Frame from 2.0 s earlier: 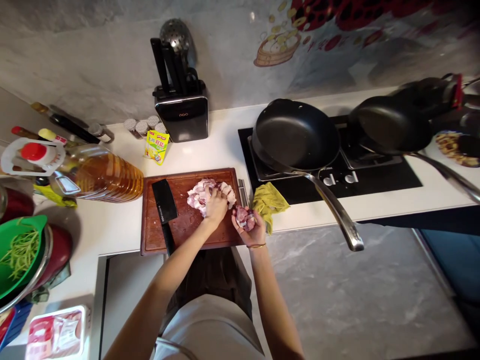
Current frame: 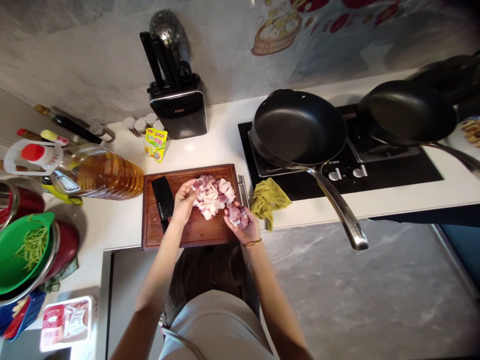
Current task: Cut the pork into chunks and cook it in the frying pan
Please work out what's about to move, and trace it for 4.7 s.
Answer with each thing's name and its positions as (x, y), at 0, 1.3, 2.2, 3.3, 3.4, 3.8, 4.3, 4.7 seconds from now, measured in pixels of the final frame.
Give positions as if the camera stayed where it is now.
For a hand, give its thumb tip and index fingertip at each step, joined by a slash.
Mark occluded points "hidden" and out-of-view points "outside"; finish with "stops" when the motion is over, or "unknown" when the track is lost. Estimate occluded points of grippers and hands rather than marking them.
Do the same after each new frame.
left hand: (198, 190)/(196, 180) (222, 199)/(223, 195) (218, 200)/(221, 198) (204, 185)/(202, 177) (205, 181)/(202, 177) (191, 180)/(191, 178) (206, 193)/(210, 191) (207, 213)/(194, 191)

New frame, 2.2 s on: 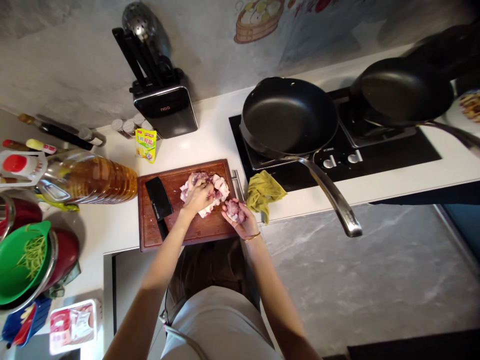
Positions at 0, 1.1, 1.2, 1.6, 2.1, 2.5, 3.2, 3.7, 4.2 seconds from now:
handful of chopped pork: (234, 211) (229, 209) (228, 209) (228, 209) (222, 210) (227, 212) (225, 219) (222, 219) (210, 207)
left hand: (211, 196)/(214, 194) (197, 182)/(194, 174) (198, 179)/(195, 174) (183, 178)/(183, 177) (198, 190)/(202, 188) (201, 210)/(186, 189) (185, 196)/(181, 189) (200, 206)/(198, 192) (180, 215)/(177, 202)
right hand: (239, 204)/(236, 200) (237, 199)/(229, 198) (236, 199)/(229, 198) (236, 201)/(228, 199) (229, 200)/(222, 199) (235, 202)/(226, 200) (232, 206)/(222, 205) (221, 213)/(225, 209) (206, 211)/(217, 196)

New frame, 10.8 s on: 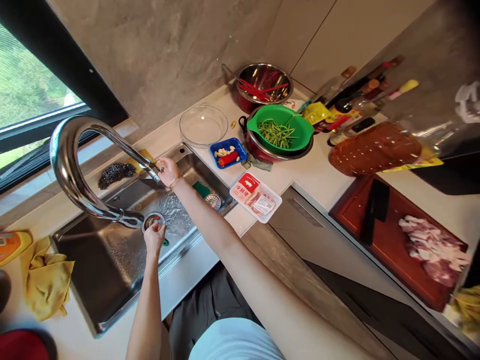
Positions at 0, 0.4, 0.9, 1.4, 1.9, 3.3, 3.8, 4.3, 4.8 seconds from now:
plastic film lid with red label: (254, 194) (254, 194) (254, 194) (257, 194) (222, 182) (239, 188) (243, 188) (244, 185) (240, 183)
left hand: (165, 226)/(163, 233) (175, 238)/(170, 226) (250, 214)/(241, 200) (267, 205)/(267, 200) (221, 179)/(218, 181) (238, 192)/(234, 189) (238, 193)/(236, 193) (240, 190)/(240, 190) (231, 188)/(236, 204)

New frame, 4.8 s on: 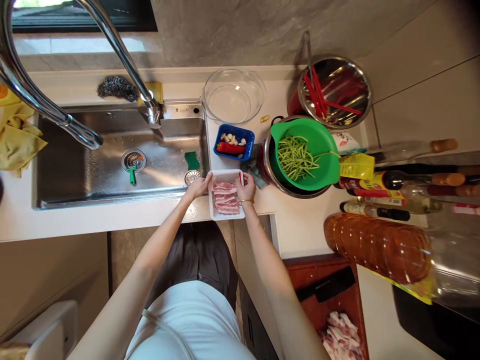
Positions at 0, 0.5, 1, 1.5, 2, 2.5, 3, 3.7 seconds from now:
raw pork belly strips: (226, 198) (222, 198) (222, 197) (223, 198) (224, 197) (227, 191) (211, 190) (208, 193)
left hand: (212, 173)/(208, 190) (204, 186)/(205, 185) (201, 194)/(203, 192) (201, 198)/(204, 195) (202, 199)/(205, 196) (220, 200)/(216, 186) (211, 194)/(210, 187) (204, 193)/(204, 186)
right hand: (238, 178)/(241, 174) (218, 192)/(219, 181) (216, 193)/(217, 183) (213, 195)/(219, 184) (219, 191)/(221, 184) (233, 182)/(242, 178) (220, 200)/(221, 191) (220, 211)/(220, 196)

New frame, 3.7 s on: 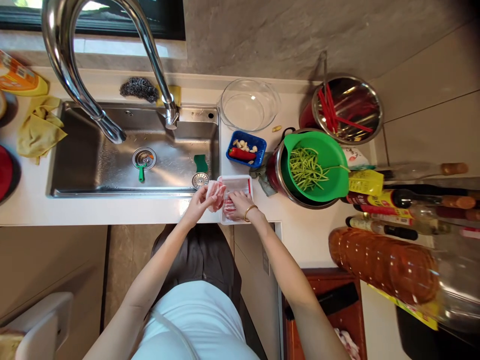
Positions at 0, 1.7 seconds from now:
left hand: (217, 196)/(217, 189) (226, 196)/(231, 195)
right hand: (227, 215)/(228, 201) (247, 209)/(246, 201)

